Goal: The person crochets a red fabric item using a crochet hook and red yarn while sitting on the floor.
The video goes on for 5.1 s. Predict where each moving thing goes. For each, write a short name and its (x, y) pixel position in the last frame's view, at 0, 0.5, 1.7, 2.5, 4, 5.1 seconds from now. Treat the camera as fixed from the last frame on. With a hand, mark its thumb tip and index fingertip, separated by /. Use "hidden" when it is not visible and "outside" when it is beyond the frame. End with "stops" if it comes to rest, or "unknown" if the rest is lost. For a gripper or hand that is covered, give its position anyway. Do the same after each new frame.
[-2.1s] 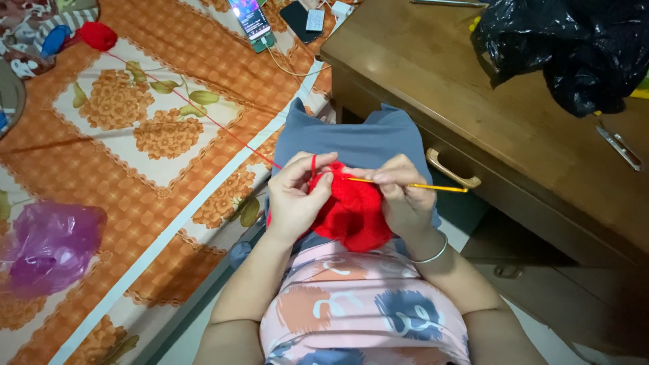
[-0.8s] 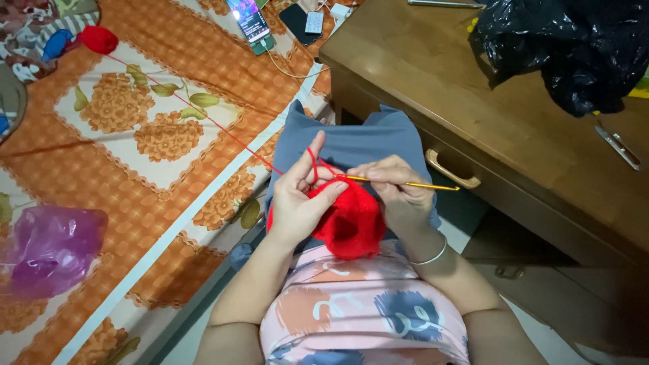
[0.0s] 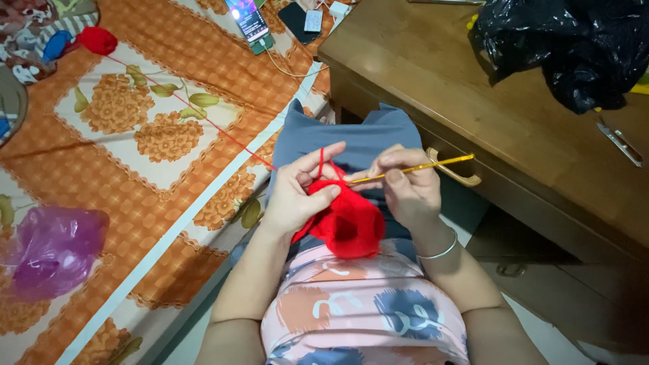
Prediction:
gold crochet hook: (410, 169) (401, 165) (404, 185) (392, 200) (392, 185) (405, 172)
left hand: (341, 192)/(338, 145) (347, 185)/(334, 141) (336, 183)/(326, 142) (331, 178)/(324, 144) (353, 193)/(319, 141) (338, 191)/(340, 147)
right hand: (391, 170)/(384, 162) (381, 161)/(377, 155) (376, 173)/(366, 175) (371, 190)/(357, 191) (371, 181)/(369, 180) (390, 170)/(379, 174)

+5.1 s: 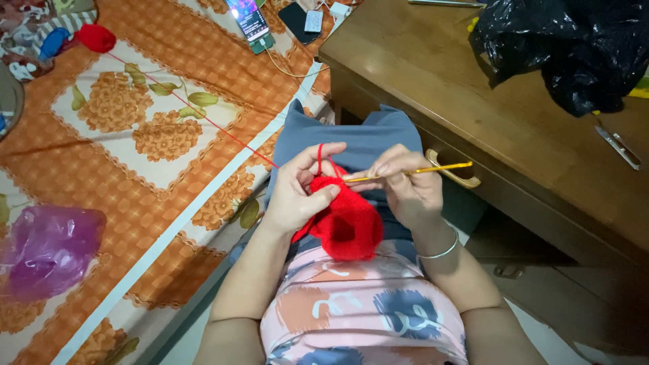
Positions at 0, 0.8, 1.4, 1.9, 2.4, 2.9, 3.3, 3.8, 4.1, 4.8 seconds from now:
gold crochet hook: (408, 172) (394, 158) (403, 167) (385, 214) (397, 204) (404, 193) (385, 179) (399, 169) (378, 123) (404, 126)
red crocheted piece: (345, 219) (352, 211) (352, 211) (350, 212) (349, 212) (351, 213) (352, 214) (358, 213) (337, 198) (334, 176)
left hand: (339, 191)/(342, 146) (334, 180)/(330, 144) (333, 182)/(327, 146) (341, 186)/(327, 144) (332, 183)/(327, 155) (332, 180)/(334, 154) (336, 181)/(337, 158) (323, 194)/(328, 159) (334, 171)/(331, 140) (360, 184)/(352, 153)
right hand: (393, 169)/(381, 173) (386, 156)/(380, 152) (388, 162)/(379, 163) (359, 193)/(343, 193) (383, 194)/(366, 197) (396, 185)/(380, 186) (375, 174)/(367, 176) (382, 169)/(375, 167) (357, 143)/(349, 142) (382, 138)/(377, 137)

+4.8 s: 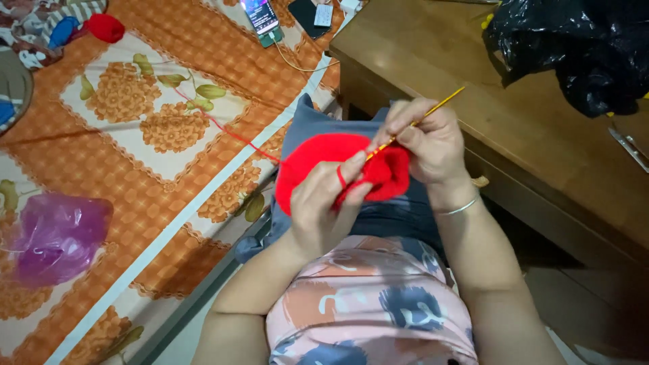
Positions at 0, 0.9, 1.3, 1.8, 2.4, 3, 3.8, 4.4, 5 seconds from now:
gold crochet hook: (415, 123) (405, 162) (410, 177) (423, 177) (424, 186) (421, 185) (404, 173) (406, 160) (408, 169)
red crocheted piece: (343, 172) (362, 198) (360, 205) (363, 209) (364, 211) (363, 214) (364, 210) stops
left hand: (369, 181)/(362, 149) (361, 172)/(337, 138) (362, 181)/(344, 130) (353, 191)/(353, 142) (353, 187)/(360, 145) (351, 194)/(361, 149) (360, 178)/(361, 138) (347, 182)/(344, 137) (341, 181)/(337, 137)
right hand: (391, 135)/(386, 133) (399, 159)/(400, 149) (387, 174)/(386, 170) (415, 175)/(399, 170) (411, 184)/(395, 182) (409, 187)/(394, 187) (374, 174)/(378, 167) (387, 162)/(394, 144) (383, 176)/(375, 175)

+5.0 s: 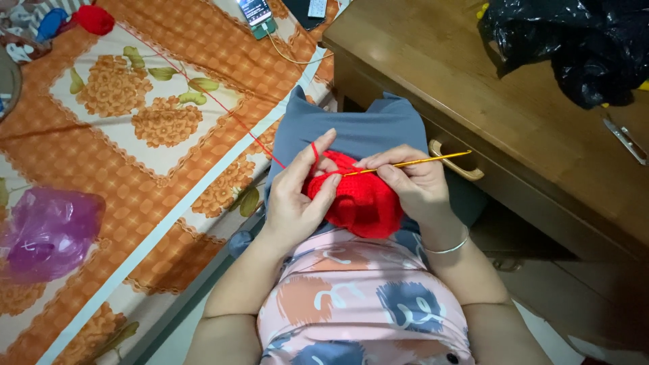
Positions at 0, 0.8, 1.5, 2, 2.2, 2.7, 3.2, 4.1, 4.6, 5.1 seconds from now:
gold crochet hook: (406, 163) (417, 171) (406, 198) (406, 194) (415, 194) (406, 171) (400, 167) (418, 168) (409, 174) (409, 155)
left hand: (338, 175)/(333, 131) (341, 179)/(331, 131) (343, 175)/(329, 133) (343, 175)/(331, 129) (336, 178)/(326, 131) (348, 173)/(347, 149) (355, 178)/(338, 138) (344, 185)/(352, 151) (357, 167)/(355, 136) (344, 178)/(346, 140)
right hand: (381, 170)/(372, 170) (388, 166)/(379, 170) (368, 177)/(359, 174) (375, 179)/(364, 182) (381, 180)/(368, 185) (380, 166)/(374, 166) (379, 165)/(370, 166) (389, 167)/(381, 172) (372, 166)/(368, 166) (385, 155)/(382, 154)

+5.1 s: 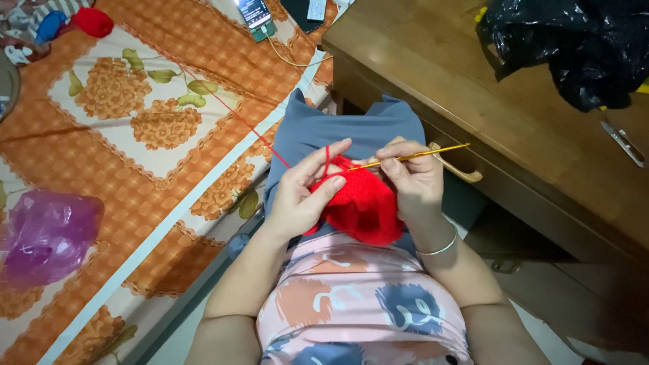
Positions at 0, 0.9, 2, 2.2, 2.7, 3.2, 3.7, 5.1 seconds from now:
gold crochet hook: (408, 157) (417, 169) (411, 200) (417, 189) (401, 169) (411, 171) (395, 174) (412, 152)
left hand: (342, 179)/(345, 142) (346, 183)/(344, 144) (344, 181)/(338, 142) (340, 179)/(338, 146) (355, 172)/(362, 156) (356, 214)/(349, 185) (353, 182)/(317, 126) (354, 166)/(352, 119)
right hand: (384, 157)/(380, 156) (381, 166)/(376, 167) (383, 183)/(372, 190) (391, 178)/(377, 184) (377, 160)/(375, 155) (399, 176)/(405, 172) (371, 174)/(372, 172) (389, 150)/(391, 148)

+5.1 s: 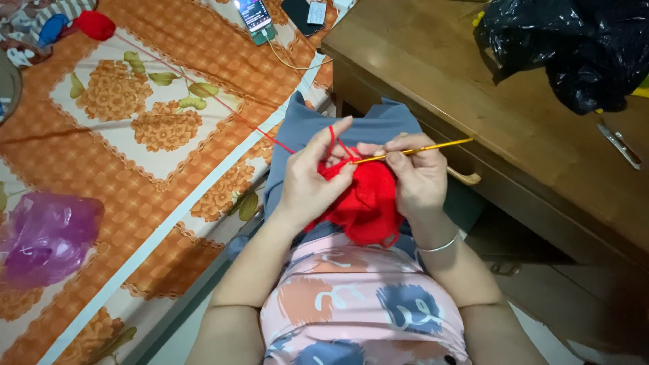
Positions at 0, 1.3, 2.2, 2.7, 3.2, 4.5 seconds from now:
gold crochet hook: (410, 152) (396, 160) (413, 166) (394, 205) (400, 201) (399, 173)
red crocheted piece: (360, 202) (348, 212) (351, 214) (347, 212) (346, 212) (354, 212)
left hand: (352, 166)/(350, 120) (341, 181)/(313, 114) (338, 186)/(314, 130) (339, 178)/(305, 126) (337, 175)/(319, 127) (348, 181)/(325, 134)
right hand: (387, 150)/(388, 149) (370, 164)/(363, 159) (381, 166)/(375, 165) (359, 185)/(352, 188) (371, 194)/(362, 194) (377, 170)/(376, 168)

